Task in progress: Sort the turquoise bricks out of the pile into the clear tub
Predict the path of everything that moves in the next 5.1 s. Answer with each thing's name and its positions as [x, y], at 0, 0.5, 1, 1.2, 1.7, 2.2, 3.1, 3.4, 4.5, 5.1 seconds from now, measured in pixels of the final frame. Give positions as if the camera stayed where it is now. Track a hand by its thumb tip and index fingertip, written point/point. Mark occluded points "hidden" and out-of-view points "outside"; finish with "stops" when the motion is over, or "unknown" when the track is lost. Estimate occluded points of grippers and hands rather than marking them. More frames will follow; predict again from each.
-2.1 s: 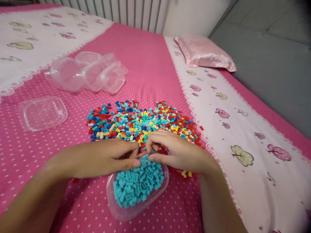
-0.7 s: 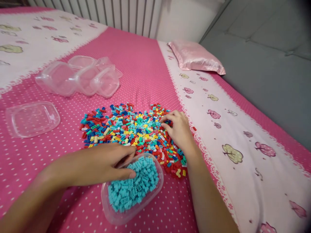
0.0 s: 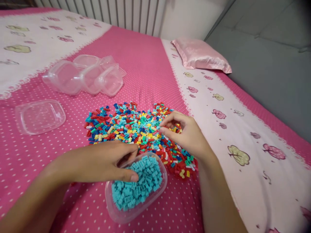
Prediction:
left hand: [137, 178]/[125, 169] [134, 175]/[130, 171] [135, 176]/[129, 172] [137, 176]/[128, 171] [136, 176]/[124, 170] [134, 177]/[125, 169] [134, 177]/[126, 170] [133, 177]/[125, 170] [129, 175]/[128, 170] [130, 177]/[129, 171]
right hand: [160, 129]/[161, 128] [145, 172]/[147, 176] [144, 177]/[144, 179] [144, 175]/[143, 176] [169, 118]/[168, 122] [168, 124]/[163, 123] [165, 126]/[164, 124] [166, 124]/[164, 123] [133, 210]/[137, 212] [131, 210]/[136, 210]

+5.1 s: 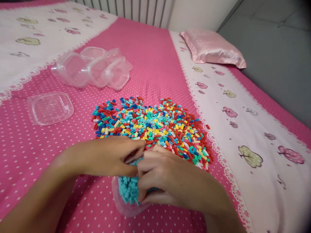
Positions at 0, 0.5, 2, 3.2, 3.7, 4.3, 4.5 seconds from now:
left hand: [136, 171]/[134, 165] [138, 172]/[134, 165] [140, 174]/[135, 166] [142, 170]/[133, 163] [143, 170]/[133, 163] [140, 168]/[132, 162] [141, 168]/[131, 163]
right hand: [137, 203]/[142, 203] [138, 209]/[138, 211] [138, 202]/[137, 204] [168, 119]/[165, 114] [170, 120]/[169, 118] [171, 119]/[167, 118] [171, 118]/[169, 119]

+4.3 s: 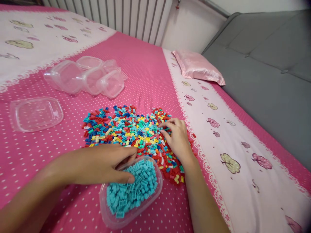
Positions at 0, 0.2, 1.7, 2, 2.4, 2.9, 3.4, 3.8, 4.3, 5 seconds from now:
right hand: [162, 129]/[158, 127] [162, 128]/[161, 128] [137, 186]/[137, 170] unknown

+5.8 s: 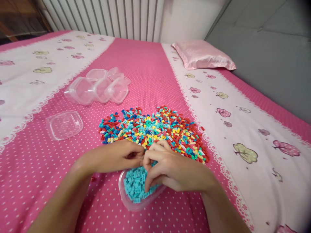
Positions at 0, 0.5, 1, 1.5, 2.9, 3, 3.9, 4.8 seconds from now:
small turquoise brick: hidden hidden hidden hidden [160, 130] [159, 130] [149, 156] [155, 161]
left hand: [144, 162]/[137, 168] [146, 163]/[136, 165] [148, 162]/[137, 164] [151, 158]/[139, 162] [150, 160]/[146, 156] [149, 161]/[147, 157] [151, 160]/[147, 157] [149, 149]/[144, 154]
right hand: [148, 183]/[147, 192] [180, 117]/[176, 117] [178, 121]/[170, 115] [166, 125]/[163, 123] [159, 130]/[163, 131] [159, 130]/[163, 131] [144, 163]/[152, 158] [151, 166]/[158, 161]

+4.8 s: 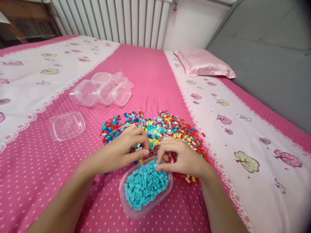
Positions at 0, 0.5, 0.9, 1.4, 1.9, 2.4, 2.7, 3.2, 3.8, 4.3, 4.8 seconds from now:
small turquoise brick: [156, 166] [153, 172] hidden hidden hidden hidden hidden hidden hidden hidden hidden
small turquoise brick: hidden hidden hidden hidden hidden hidden hidden hidden [143, 156] [143, 163] [133, 212]
left hand: [151, 154]/[146, 158] [151, 172]/[151, 175] [133, 181]/[138, 183] [136, 186]/[137, 173] [135, 188]/[136, 172] [135, 187]/[134, 172] [135, 135]/[132, 138] [124, 137]/[128, 136] [147, 162]/[145, 146] [141, 166]/[146, 157] [139, 151]/[147, 152]
right hand: [153, 171]/[160, 166] [148, 183]/[159, 173] [149, 183]/[158, 173] [149, 175]/[158, 172] [150, 173]/[160, 169] [151, 170]/[161, 168] [152, 166]/[162, 168] [152, 154]/[159, 160] [146, 161]/[145, 157] [143, 165]/[150, 168] [127, 213]/[136, 211]

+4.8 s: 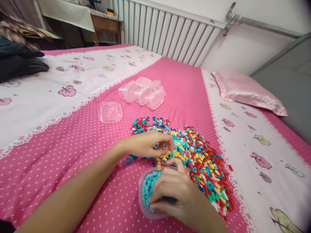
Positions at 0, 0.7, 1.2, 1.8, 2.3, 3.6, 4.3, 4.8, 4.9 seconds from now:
left hand: [165, 153]/[172, 156] [167, 148]/[170, 152] [158, 134]/[162, 135] [157, 145]/[159, 145] [159, 143]/[160, 143] [160, 137]/[159, 136] [161, 137]/[160, 136] [159, 141]/[160, 145] [160, 142]/[162, 145]
right hand: [145, 203]/[152, 206] [148, 206]/[150, 208] [176, 165]/[175, 170] [171, 165]/[170, 169] [178, 157]/[174, 157] [157, 203]/[158, 199] [156, 200]/[158, 199] [156, 195]/[160, 198] [160, 185]/[164, 190]

